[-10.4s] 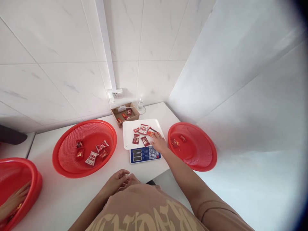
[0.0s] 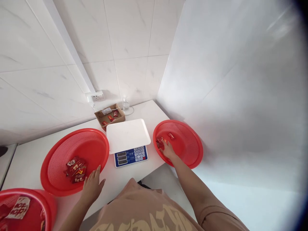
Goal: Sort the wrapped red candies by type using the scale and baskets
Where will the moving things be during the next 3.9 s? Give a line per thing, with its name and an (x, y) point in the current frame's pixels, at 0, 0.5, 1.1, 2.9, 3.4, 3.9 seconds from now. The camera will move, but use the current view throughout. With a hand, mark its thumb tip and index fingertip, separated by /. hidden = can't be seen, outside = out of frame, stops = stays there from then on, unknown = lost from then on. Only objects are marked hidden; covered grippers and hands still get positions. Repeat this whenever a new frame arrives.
maroon candy packet with white print: hidden hidden (166, 132) (136, 133) stops
left hand: (101, 177)/(99, 167) (102, 174)/(99, 165) (128, 154)/(127, 147) (108, 161)/(105, 157) (108, 162)/(106, 159) (109, 162)/(107, 159)
right hand: (160, 148)/(163, 140) (158, 144)/(159, 139) (163, 134)/(165, 133) unknown

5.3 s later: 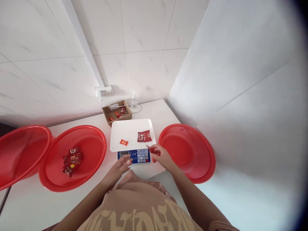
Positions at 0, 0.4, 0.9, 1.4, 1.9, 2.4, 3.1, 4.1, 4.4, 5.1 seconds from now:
small orange-red candy: hidden hidden (137, 145) (133, 132) stops
small orange-red candy: hidden hidden (140, 150) (146, 147) (147, 151) (145, 165) (147, 159) (149, 157) (143, 161) (138, 165)
red candy packet with gold print: (154, 151) (129, 166) (127, 163) (122, 167) (121, 169) (124, 171) (124, 164) (130, 165) (127, 168) (132, 164)
left hand: (130, 161)/(131, 156) (133, 163)/(136, 161) (127, 161)/(129, 157) (124, 164)/(125, 161) (123, 167)/(123, 164) (126, 164)/(125, 167) (121, 164)/(124, 161) (130, 167)/(129, 159) (131, 164)/(127, 152) (137, 164)/(135, 170)
right hand: (152, 155)/(150, 150) (135, 171)/(131, 163) (136, 144)/(137, 140) (145, 141)/(144, 135) (145, 144)/(144, 144) (142, 166)/(143, 161) (146, 159)/(147, 154) (147, 157)/(147, 153) (144, 162)/(142, 157) (136, 166)/(138, 169)

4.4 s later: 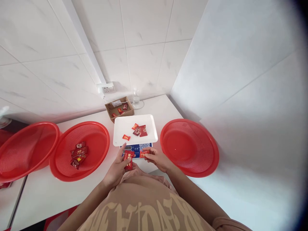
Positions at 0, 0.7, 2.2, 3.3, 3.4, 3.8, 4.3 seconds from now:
dark red candy packet: (143, 131) (143, 131) (141, 129) (134, 158) (133, 155) (135, 156) (135, 152)
small orange-red candy: (144, 153) (139, 157) (139, 139) stops
red candy packet with gold print: (128, 160) (133, 156) (122, 167) (126, 160) (125, 158) (126, 161) (126, 157)
left hand: (132, 156)/(128, 146) (138, 156)/(136, 162) (126, 158)/(126, 161) (130, 151)/(131, 155) (129, 149)/(129, 155) (130, 150)/(131, 155) (129, 144)/(131, 152)
right hand: (144, 154)/(143, 151) (137, 158)/(139, 162) (143, 132)/(147, 130) (137, 157)/(139, 154) (136, 154)/(138, 152) (139, 151)/(143, 156) (140, 147)/(145, 153)

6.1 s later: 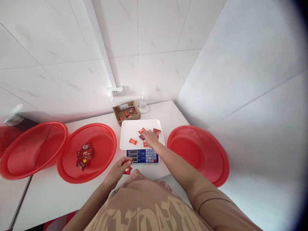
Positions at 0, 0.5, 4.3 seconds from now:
red candy packet with gold print: (127, 169) (127, 170) (116, 172)
left hand: (132, 160)/(133, 162) (132, 161)/(132, 162) (117, 175)/(117, 164)
right hand: (147, 138)/(141, 136) (147, 131)/(145, 132) unknown

